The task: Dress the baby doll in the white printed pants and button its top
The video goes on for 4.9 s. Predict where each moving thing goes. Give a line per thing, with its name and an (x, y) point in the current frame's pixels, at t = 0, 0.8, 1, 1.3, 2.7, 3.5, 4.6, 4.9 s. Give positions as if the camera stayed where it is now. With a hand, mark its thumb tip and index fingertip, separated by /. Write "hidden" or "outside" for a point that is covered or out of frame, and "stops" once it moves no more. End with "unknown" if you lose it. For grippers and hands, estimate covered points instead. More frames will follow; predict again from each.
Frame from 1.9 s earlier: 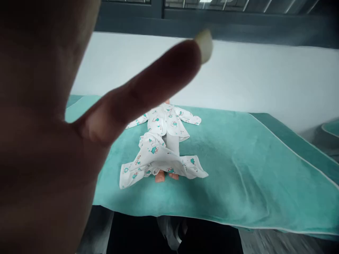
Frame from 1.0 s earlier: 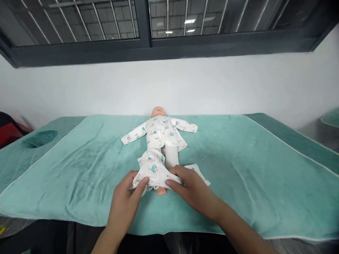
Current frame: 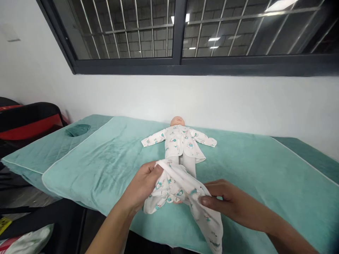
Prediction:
white printed baby pants: (181, 189) hidden hidden hidden (184, 181) (186, 175) (183, 212) (175, 215)
left hand: (166, 165)/(168, 176) (88, 219)/(87, 215) (71, 237)/(68, 235) (83, 217)/(83, 213) (210, 155)/(207, 148) (184, 152)/(186, 143) (193, 196)/(196, 190) (185, 204)/(187, 192)

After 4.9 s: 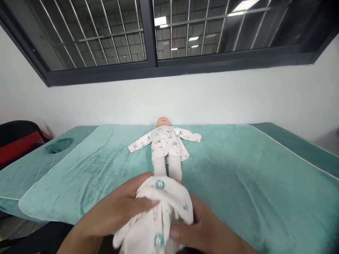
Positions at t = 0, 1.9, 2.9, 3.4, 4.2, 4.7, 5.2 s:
white printed baby pants: (158, 215) (175, 181) (170, 170) (169, 170) (174, 168) (174, 173) (172, 172)
left hand: (154, 202)/(161, 190) (169, 157)/(169, 153) (157, 149)/(160, 147) (157, 153)/(160, 150) (162, 155)/(163, 152) (161, 153)/(160, 152) (162, 157)/(167, 157)

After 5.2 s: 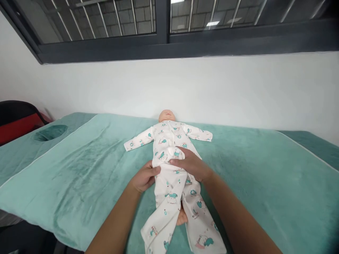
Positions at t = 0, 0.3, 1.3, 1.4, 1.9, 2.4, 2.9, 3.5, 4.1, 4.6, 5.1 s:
white printed baby pants: (175, 194) (173, 194) (182, 193) (182, 196) (185, 214) (184, 217) (185, 218) (181, 208) stops
white printed baby top: (171, 135) (171, 135) (171, 135) (171, 135) (171, 135) (171, 135) (171, 135) (171, 135) (173, 136) (189, 140) (193, 139)
left hand: (162, 170)/(169, 167) (161, 162)/(166, 165) (178, 186)/(179, 176) (174, 178)/(176, 172) (176, 222)/(171, 200) (166, 223)/(169, 218) (170, 224)/(172, 214) (154, 165)/(156, 175) (170, 157)/(172, 151) unknown
right hand: (171, 164)/(165, 151) (171, 170)/(164, 161) (174, 165)/(167, 155) (175, 172)/(167, 162) (179, 202)/(173, 191) (175, 208)/(179, 195) (179, 209)/(178, 194) (179, 194)/(167, 179) (180, 150)/(180, 148) (214, 140)/(215, 141) (185, 170)/(184, 171)

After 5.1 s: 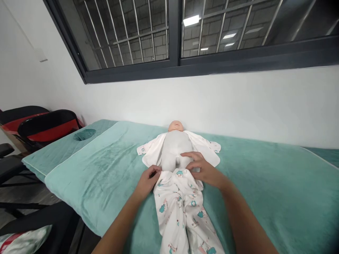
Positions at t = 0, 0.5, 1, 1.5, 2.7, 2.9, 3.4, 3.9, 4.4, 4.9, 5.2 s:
white printed baby pants: (181, 208) (182, 213) (183, 221) (182, 220) (179, 193) (179, 182) (181, 183) (181, 184) (179, 185) (180, 183) (179, 180)
left hand: (161, 173)/(161, 174) (161, 185)/(161, 188) (164, 198)/(168, 194) (162, 190)/(158, 189) (164, 151)/(162, 153) (164, 146)/(162, 149) (163, 148)/(164, 151) (163, 158)/(166, 154) (162, 154)/(160, 152) (162, 153)/(163, 148) (161, 148)/(163, 147)
right hand: (187, 174)/(187, 175) (187, 186)/(185, 186) (182, 204)/(177, 193) (178, 204)/(176, 192) (188, 154)/(190, 155) (186, 144)/(190, 146) (190, 144)/(196, 153) (191, 153)/(194, 154) (190, 152)/(192, 150) (192, 150)/(193, 147) (193, 146)/(191, 146)

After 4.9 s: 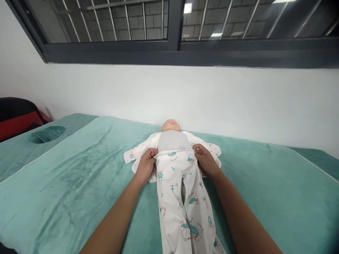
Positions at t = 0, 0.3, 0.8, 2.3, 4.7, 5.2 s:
white printed baby pants: (181, 198) (180, 196) (180, 194) (178, 183) (173, 182) (174, 181)
left hand: (158, 160)/(159, 155) (157, 155)/(159, 154) (161, 147)/(157, 149) (160, 162)/(163, 155) unknown
right hand: (193, 156)/(194, 152) (195, 151)/(193, 151) (187, 147)/(192, 150) (190, 154)/(187, 151) (186, 159)/(183, 157) (188, 145)/(185, 145)

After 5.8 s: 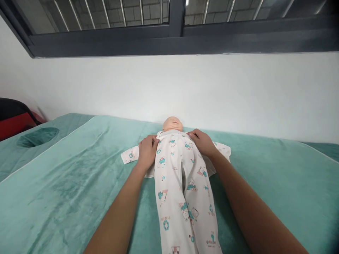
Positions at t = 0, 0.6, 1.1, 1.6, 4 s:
white printed baby pants: (183, 187) (184, 185) (184, 185) (183, 185) (202, 201)
left hand: (158, 139)/(159, 142) (158, 137)/(158, 140) (159, 138)/(159, 139) (156, 142)/(158, 138) (152, 197)/(158, 202)
right hand: (190, 135)/(190, 138) (189, 133)/(191, 137) (187, 133)/(188, 138) (193, 138)/(193, 138) (212, 191)/(207, 184)

